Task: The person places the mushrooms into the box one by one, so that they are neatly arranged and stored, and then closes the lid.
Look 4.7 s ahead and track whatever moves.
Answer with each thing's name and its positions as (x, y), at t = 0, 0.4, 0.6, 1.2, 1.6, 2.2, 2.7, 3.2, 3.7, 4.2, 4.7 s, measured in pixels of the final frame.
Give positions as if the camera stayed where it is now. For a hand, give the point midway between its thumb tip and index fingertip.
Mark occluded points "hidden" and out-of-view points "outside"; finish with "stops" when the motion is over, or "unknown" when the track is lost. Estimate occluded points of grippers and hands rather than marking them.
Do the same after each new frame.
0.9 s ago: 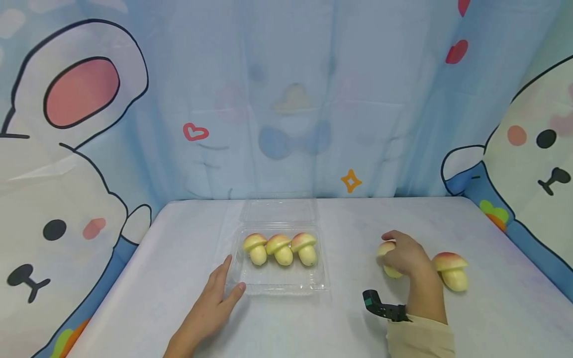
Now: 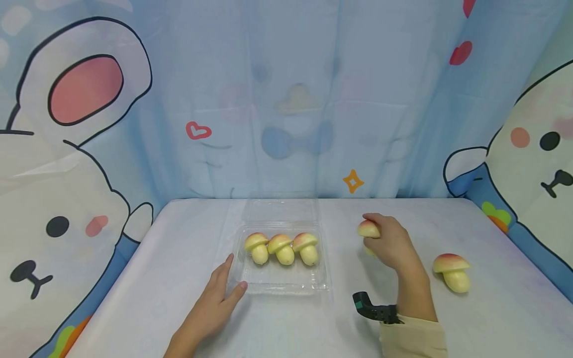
yellow toy mushroom with red cap: (371, 235) (358, 230) (352, 229) (327, 230) (307, 236) (277, 250) (266, 263) (264, 266) stops
right hand: (379, 225) (367, 222) (362, 222) (338, 223) (320, 229) (288, 244) (278, 257) (277, 260) (275, 261) (278, 263) (280, 262)

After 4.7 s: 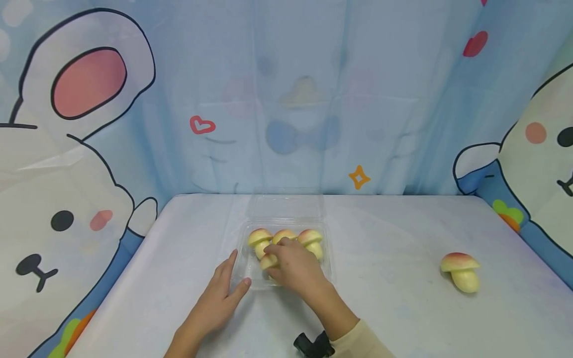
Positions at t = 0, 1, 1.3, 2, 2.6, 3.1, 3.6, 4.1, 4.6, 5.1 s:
right hand: (284, 260) (303, 232) (314, 223) (344, 210) (366, 206) (387, 202) (415, 202) (442, 208) (455, 222) (468, 235)

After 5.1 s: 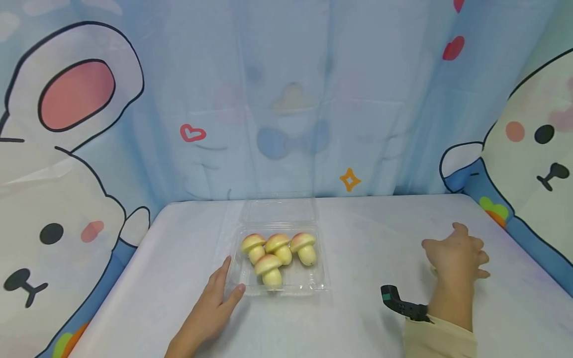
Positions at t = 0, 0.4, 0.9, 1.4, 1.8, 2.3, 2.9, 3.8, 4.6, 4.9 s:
yellow toy mushroom with red cap: hidden hidden hidden (438, 261) (435, 255) (432, 240) (419, 231) (393, 221) (362, 219) (345, 222)
right hand: (455, 232) (452, 241) (448, 246) (446, 245) (447, 240) (445, 232) (433, 223) (406, 213) (376, 212) (362, 216)

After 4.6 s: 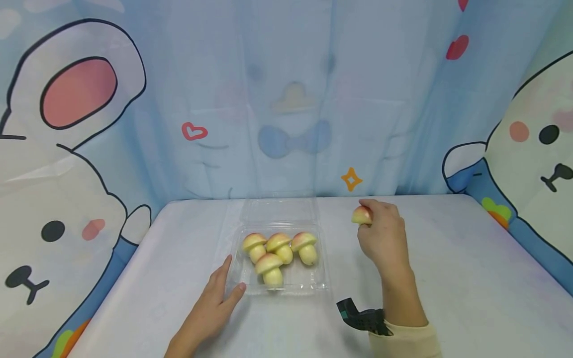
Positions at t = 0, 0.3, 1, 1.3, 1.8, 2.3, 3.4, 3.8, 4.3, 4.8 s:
yellow toy mushroom with red cap: (364, 219) (347, 221) (320, 230) (305, 238) (294, 250) (293, 261) (291, 268) (291, 268) (297, 270) (297, 270)
right hand: (378, 212) (364, 215) (334, 224) (322, 231) (311, 244) (308, 253) (308, 261) (311, 260) (305, 254) (312, 236)

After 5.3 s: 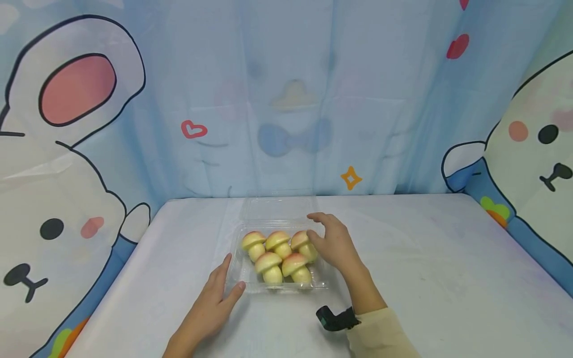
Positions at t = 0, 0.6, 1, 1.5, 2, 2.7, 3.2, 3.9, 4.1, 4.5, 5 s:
right hand: (324, 222) (334, 213) (337, 212) (334, 217) (334, 216) (334, 215) (334, 213) (334, 214) (336, 217) (337, 221) (337, 224)

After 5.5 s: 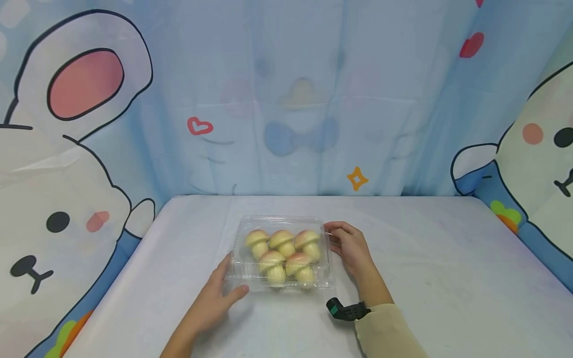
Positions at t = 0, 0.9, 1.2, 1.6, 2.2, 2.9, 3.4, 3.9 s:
right hand: (343, 226) (340, 228) (341, 231) (345, 249) (343, 254) (339, 254) (339, 255) (344, 275)

